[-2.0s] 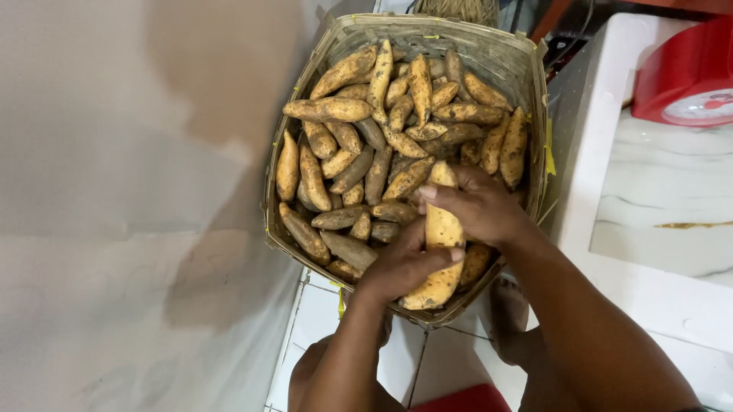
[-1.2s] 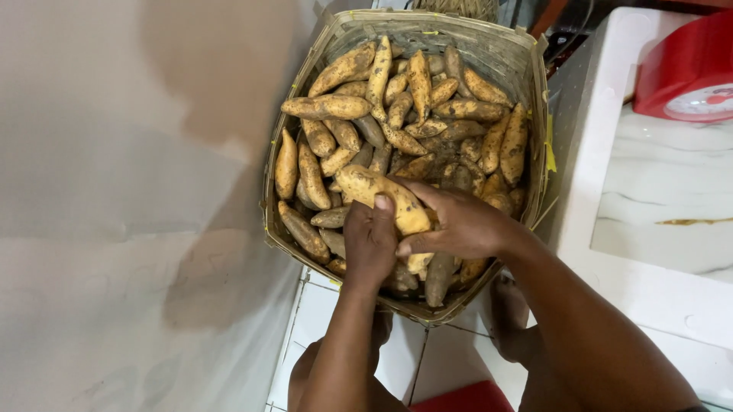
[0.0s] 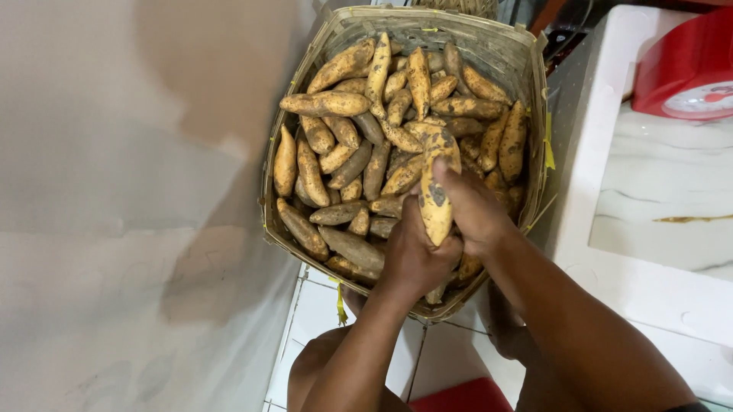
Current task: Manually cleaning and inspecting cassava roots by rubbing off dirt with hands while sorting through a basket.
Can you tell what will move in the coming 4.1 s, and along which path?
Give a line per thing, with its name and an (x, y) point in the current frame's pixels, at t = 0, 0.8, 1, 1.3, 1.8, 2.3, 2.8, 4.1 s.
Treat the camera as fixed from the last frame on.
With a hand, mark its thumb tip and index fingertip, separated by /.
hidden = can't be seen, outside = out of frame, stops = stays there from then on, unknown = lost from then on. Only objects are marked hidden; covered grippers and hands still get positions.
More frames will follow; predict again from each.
large curved yellow cassava root with dark spots: (435, 211) (433, 212) (422, 203) (449, 212) (440, 210) (444, 207) (431, 204) (424, 210)
left hand: (458, 242)/(429, 202) (454, 234)/(440, 212) (441, 231)/(426, 206) (455, 249)/(439, 224) (447, 241)/(428, 216) (451, 229)/(452, 216) (456, 230)/(424, 211) (452, 228)/(417, 207)
right hand: (440, 159)/(426, 201) (436, 151)/(421, 188) (403, 224)/(400, 184) (462, 139)/(424, 197) (432, 164)/(431, 187) (423, 190)/(422, 166) (430, 183)/(437, 197) (404, 193)/(409, 187)

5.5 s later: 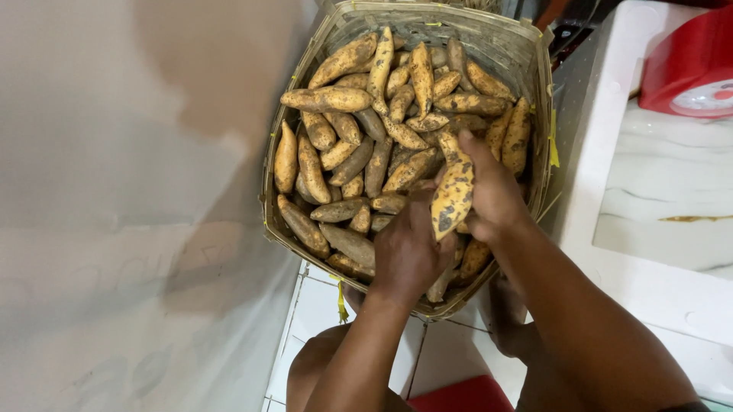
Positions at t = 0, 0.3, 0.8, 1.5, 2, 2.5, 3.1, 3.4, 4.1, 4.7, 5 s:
large curved yellow cassava root with dark spots: (450, 206) (429, 204) (435, 205) (444, 208) (439, 214) (442, 217) (453, 220) (441, 217) (434, 206) stops
left hand: (450, 225)/(431, 189) (440, 224)/(415, 187) (448, 227)/(419, 191) (448, 234)/(428, 215) (446, 242)/(432, 217) (446, 255)/(439, 223) (444, 264)/(446, 244) (438, 262)/(448, 232) (460, 241)/(439, 213) (437, 237)/(452, 232) (455, 236)/(454, 219)
right hand: (466, 135)/(440, 180) (444, 190)/(438, 175) (446, 151)/(431, 179) (439, 162)/(441, 186) (429, 186)/(439, 165) (439, 205)/(424, 188) (460, 149)/(437, 199) (460, 167)/(428, 185) (437, 148)/(431, 181) (433, 166)/(417, 188) (420, 178)/(417, 187)

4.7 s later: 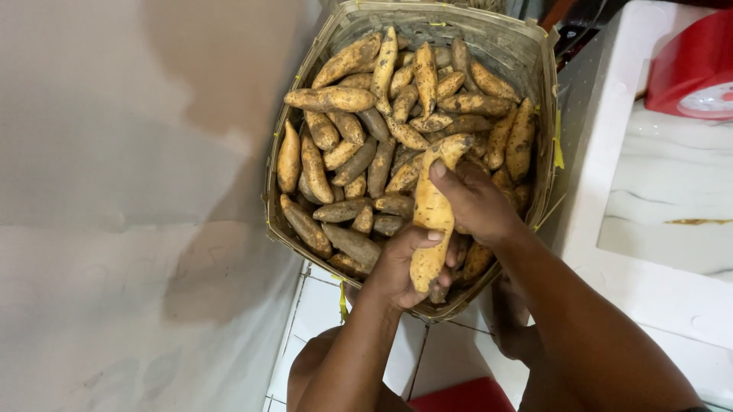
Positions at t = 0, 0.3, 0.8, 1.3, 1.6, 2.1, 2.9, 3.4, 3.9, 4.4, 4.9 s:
large curved yellow cassava root with dark spots: (433, 211) (436, 212) (439, 216) (440, 224) (450, 230) (442, 211) (430, 214) (439, 221) stops
left hand: (440, 237)/(455, 232) (458, 236)/(457, 219) (450, 254)/(454, 229) (441, 267)/(450, 242) (453, 284)/(462, 259) (447, 223)/(428, 202) (454, 228)/(423, 207) (459, 249)/(432, 214) (462, 260)/(462, 242) (465, 272)/(469, 247) (460, 249)/(458, 222)
right hand: (436, 165)/(419, 187) (423, 177)/(419, 187) (415, 191)/(420, 199) (431, 187)/(421, 202) (440, 181)/(427, 192) (440, 150)/(434, 169) (406, 185)/(416, 168) (411, 190)/(423, 183) (423, 193)/(407, 172) (454, 221)/(424, 207) (417, 226)/(404, 188)

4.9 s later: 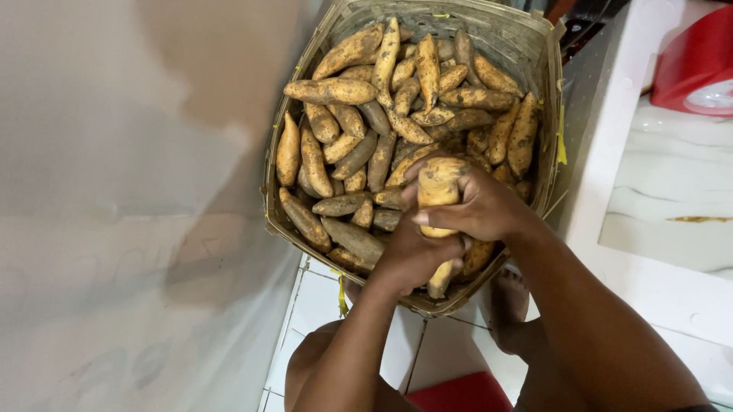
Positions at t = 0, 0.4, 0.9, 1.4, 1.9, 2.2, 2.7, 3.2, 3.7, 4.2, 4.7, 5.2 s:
large curved yellow cassava root with dark spots: (439, 222) (434, 214) (442, 219) (463, 228) (440, 207) (431, 207) (456, 213) (442, 208) (443, 204) (443, 219) (464, 245) (443, 221)
left hand: (461, 247)/(459, 219) (451, 240)/(432, 212) (459, 249)/(424, 188) (449, 285)/(460, 262) (461, 224)/(442, 184) (456, 227)/(442, 191) (470, 258)/(468, 224) (470, 236)/(434, 195) (468, 227)/(448, 202) (462, 244)/(465, 223) (470, 278)/(484, 258) (456, 249)/(447, 224)
right hand: (419, 223)/(406, 184) (412, 216)/(405, 184) (418, 200)/(454, 168) (456, 152)/(428, 184) (453, 148)/(438, 138) (409, 213)/(403, 191) (514, 113)/(447, 169) (415, 177)/(427, 179) (421, 170)/(430, 163) (414, 202)/(412, 194) (449, 228)/(430, 214) (422, 208)/(416, 180)

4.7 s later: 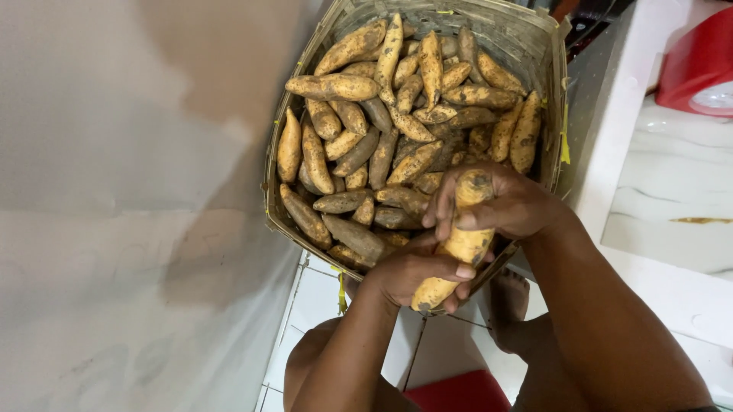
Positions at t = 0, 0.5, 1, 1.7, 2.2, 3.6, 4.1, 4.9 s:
large curved yellow cassava root with dark spots: (465, 244) (444, 220) (446, 230) (445, 216) (436, 212) (434, 212) (428, 212) (451, 213)
left hand: (470, 277)/(485, 257) (457, 248)/(448, 223) (460, 276)/(469, 256) (462, 249)/(456, 217) (458, 244)/(456, 219) (427, 213)/(451, 196) (397, 193)/(448, 219) (428, 190)/(456, 210)
right hand: (451, 227)/(431, 213) (423, 207)/(417, 178) (442, 202)/(410, 155) (433, 178)/(431, 137) (420, 204)/(418, 143) (440, 176)/(423, 194) (430, 182)/(425, 189) (464, 145)/(439, 176)

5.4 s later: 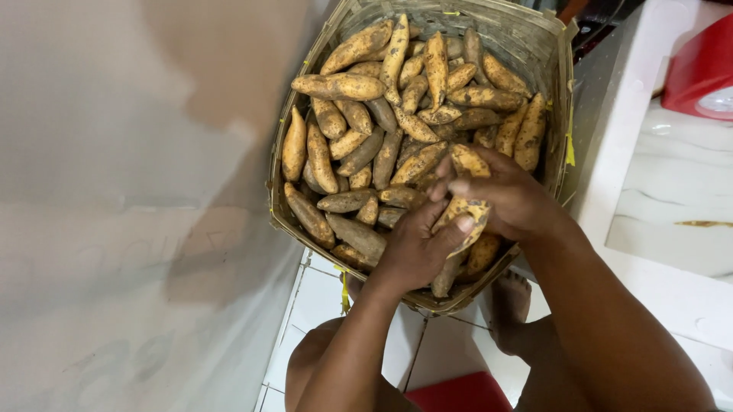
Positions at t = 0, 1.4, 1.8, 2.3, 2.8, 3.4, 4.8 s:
large curved yellow cassava root with dark spots: (465, 214) (456, 216) (456, 215) (449, 207) (463, 217) (461, 227) (461, 210)
left hand: (470, 221)/(480, 203) (465, 250)/(464, 211) (471, 254)/(474, 222) (458, 221)/(435, 207) (470, 256)/(470, 241) (474, 261)/(479, 239) (487, 234)/(461, 211)
right hand: (459, 188)/(444, 186) (438, 181)/(443, 165) (433, 201)/(434, 188) (429, 199)/(422, 178) (450, 220)/(441, 198) (446, 218)/(450, 196) (508, 124)/(447, 174)

